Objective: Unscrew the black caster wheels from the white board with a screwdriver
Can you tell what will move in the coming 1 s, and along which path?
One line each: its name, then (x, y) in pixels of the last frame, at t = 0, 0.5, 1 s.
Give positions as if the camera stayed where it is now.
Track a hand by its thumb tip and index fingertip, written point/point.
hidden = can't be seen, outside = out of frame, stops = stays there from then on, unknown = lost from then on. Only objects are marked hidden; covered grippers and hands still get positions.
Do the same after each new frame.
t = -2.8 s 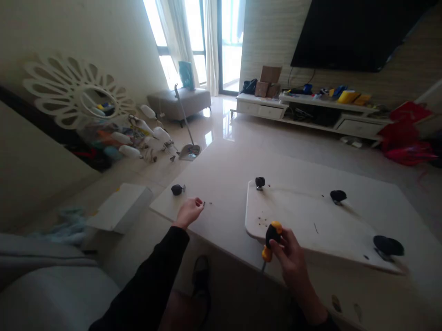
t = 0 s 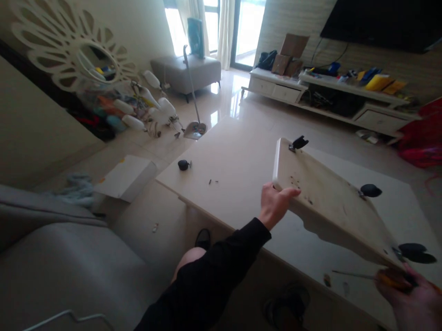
white board with casters: (331, 202) (361, 135) (312, 176)
yellow and black screwdriver: hidden outside (413, 286)
left hand: (300, 187)/(294, 186) (266, 142)/(275, 125) (248, 182)/(251, 164)

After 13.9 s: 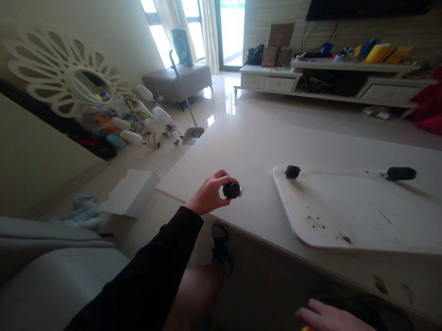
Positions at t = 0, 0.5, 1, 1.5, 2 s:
white board with casters: (363, 210) (363, 210) (363, 210) (363, 210) (399, 209)
yellow and black screwdriver: hidden hidden outside (308, 302) (362, 296)
black caster wheel: (232, 190) (242, 203) (246, 205) stops
left hand: (228, 197)/(239, 186) (238, 210)/(251, 202) (247, 219)/(255, 197) (305, 228)/(300, 237) (311, 204)/(311, 210)

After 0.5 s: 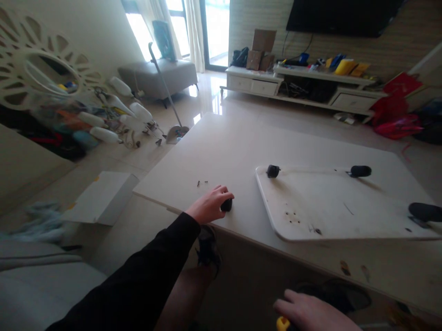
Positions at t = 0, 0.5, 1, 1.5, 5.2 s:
white board with casters: (335, 204) (335, 204) (335, 204) (330, 191) (315, 196)
yellow and black screwdriver: hidden (284, 330) (286, 293) (330, 281) hidden
left hand: (222, 210)/(235, 202) (231, 219)/(239, 197) (283, 224)/(279, 233) (288, 201)/(288, 207) unknown

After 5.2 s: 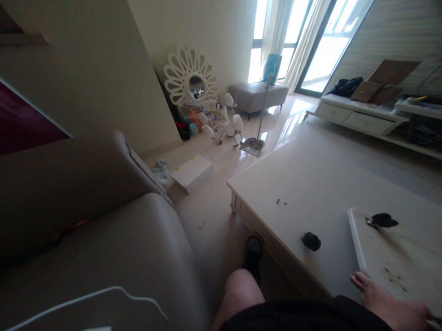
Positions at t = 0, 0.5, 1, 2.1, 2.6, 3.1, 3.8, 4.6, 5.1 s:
black caster wheel: (311, 241) (311, 241) (311, 241) (306, 235) (392, 262) (403, 283) (414, 285) (406, 280) (407, 280)

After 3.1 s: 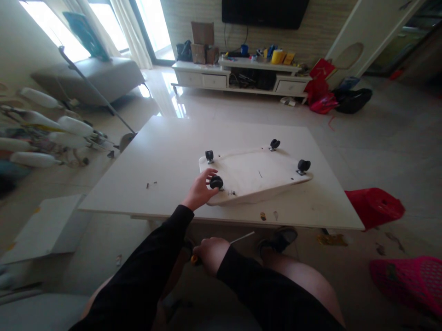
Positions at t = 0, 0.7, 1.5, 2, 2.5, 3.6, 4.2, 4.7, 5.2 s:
yellow and black screwdriver: (197, 257) (199, 259) (198, 259) (197, 260) (196, 263) (196, 251) (198, 250) (199, 236) (239, 189)
small metal screw: (147, 186) (147, 186) (147, 186) (147, 186) (147, 186) (147, 186) (149, 185) (162, 180) (197, 186)
left hand: (217, 188)/(218, 175) (220, 189)/(223, 174) (226, 205)/(234, 196) (217, 205)/(234, 198) (219, 188)/(218, 172) (148, 191)/(147, 189) (150, 189)/(150, 189) (163, 181)/(163, 185) (200, 188)/(194, 188)
right hand: (204, 267)/(196, 259) (207, 268)/(200, 261) (206, 270)/(199, 261) (207, 271)/(200, 263) (203, 273)/(198, 264) (201, 259)/(197, 252) (203, 259)/(200, 252) (196, 248)/(197, 235) (243, 174)/(245, 175)

